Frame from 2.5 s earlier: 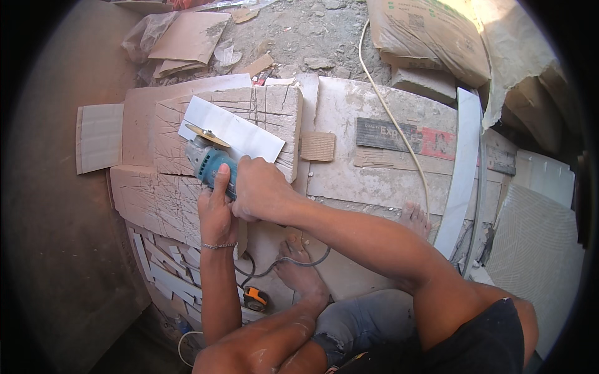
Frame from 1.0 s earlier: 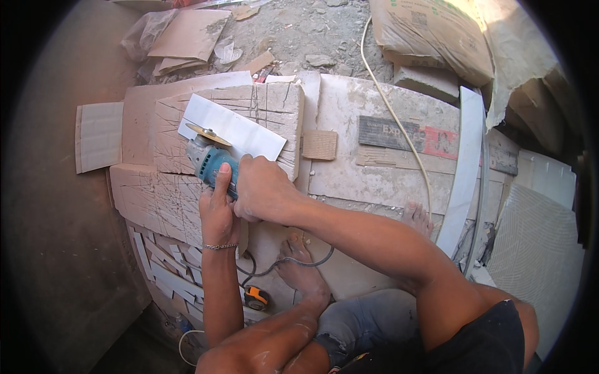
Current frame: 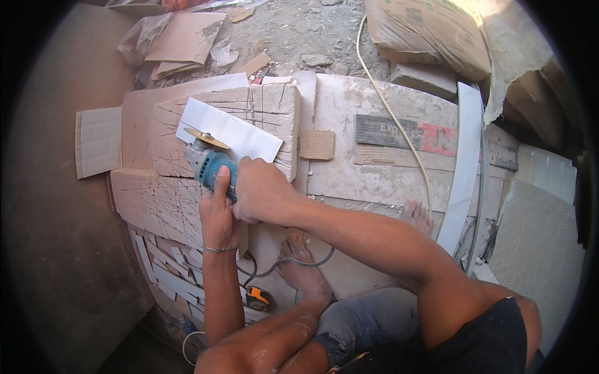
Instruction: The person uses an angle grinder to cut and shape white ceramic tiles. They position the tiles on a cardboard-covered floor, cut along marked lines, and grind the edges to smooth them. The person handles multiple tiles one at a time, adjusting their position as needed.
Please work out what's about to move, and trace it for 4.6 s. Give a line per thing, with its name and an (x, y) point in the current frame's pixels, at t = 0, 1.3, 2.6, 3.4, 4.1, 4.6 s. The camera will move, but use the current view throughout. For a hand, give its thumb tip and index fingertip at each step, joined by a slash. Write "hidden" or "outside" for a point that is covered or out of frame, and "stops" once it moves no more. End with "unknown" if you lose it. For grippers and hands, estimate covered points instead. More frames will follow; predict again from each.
teal angle grinder: (211, 165) (211, 167) (265, 156) (241, 175) (222, 181) (224, 180)
left hand: (219, 167)/(236, 175) (223, 172)/(233, 176) (199, 141)/(190, 124) (199, 135)/(191, 119) (194, 135)/(184, 120) (194, 134)/(186, 119)
right hand: (250, 209)/(254, 194) (245, 210)/(255, 186) (292, 206)/(293, 173) (266, 218)/(274, 190) (262, 220)/(266, 193) (262, 219)/(270, 194)

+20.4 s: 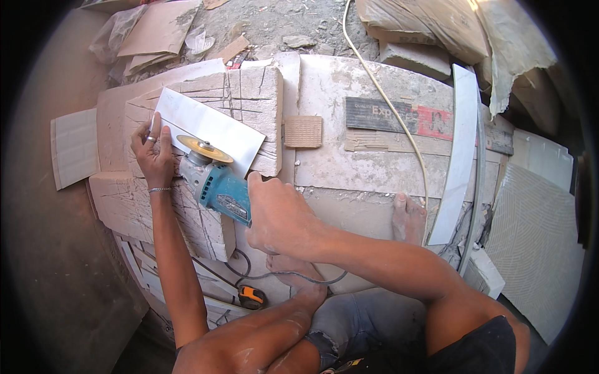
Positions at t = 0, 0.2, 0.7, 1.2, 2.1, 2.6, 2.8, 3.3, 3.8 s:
right hand: (262, 225)/(263, 198) (261, 224)/(263, 196) (260, 223)/(259, 196) (253, 219)/(254, 191) (250, 219)/(251, 192) (256, 224)/(255, 195) (253, 224)/(257, 192) (255, 220)/(259, 195) (259, 222)/(260, 195)

